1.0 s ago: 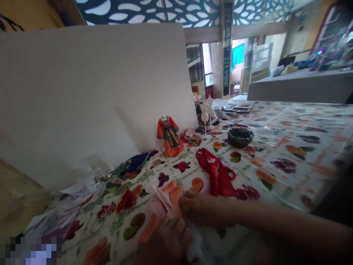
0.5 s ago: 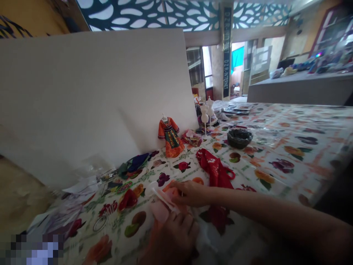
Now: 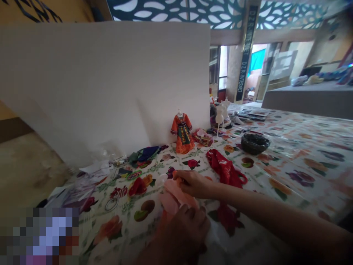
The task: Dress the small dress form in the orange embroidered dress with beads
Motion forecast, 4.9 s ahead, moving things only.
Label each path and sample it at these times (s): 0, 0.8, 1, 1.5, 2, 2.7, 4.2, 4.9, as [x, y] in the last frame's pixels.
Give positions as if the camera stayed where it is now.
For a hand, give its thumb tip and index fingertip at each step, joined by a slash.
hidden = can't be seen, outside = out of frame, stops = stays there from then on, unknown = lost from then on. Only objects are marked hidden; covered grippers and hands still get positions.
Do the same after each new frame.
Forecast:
light orange doll dress: [178, 199] [176, 198] [176, 195] [180, 196] [180, 193] [183, 192] [180, 192] [178, 194]
small white dress form with round base: [162, 182] [164, 181] [165, 179] [165, 179] [165, 179] [165, 179] [154, 191] [149, 196]
left hand: [203, 228]/[203, 223] [203, 227]/[202, 221] [207, 227]/[202, 218] [207, 231]/[201, 218] [205, 225]/[201, 217] [192, 226]/[196, 213] [184, 211]/[184, 214] [183, 213]/[182, 217]
right hand: [184, 184]/[175, 182] [193, 195]/[185, 192] [189, 195]/[183, 191] [197, 186]/[188, 181] [195, 192]/[186, 192] [204, 216]/[195, 210] [208, 225]/[195, 208] [205, 225]/[192, 209]

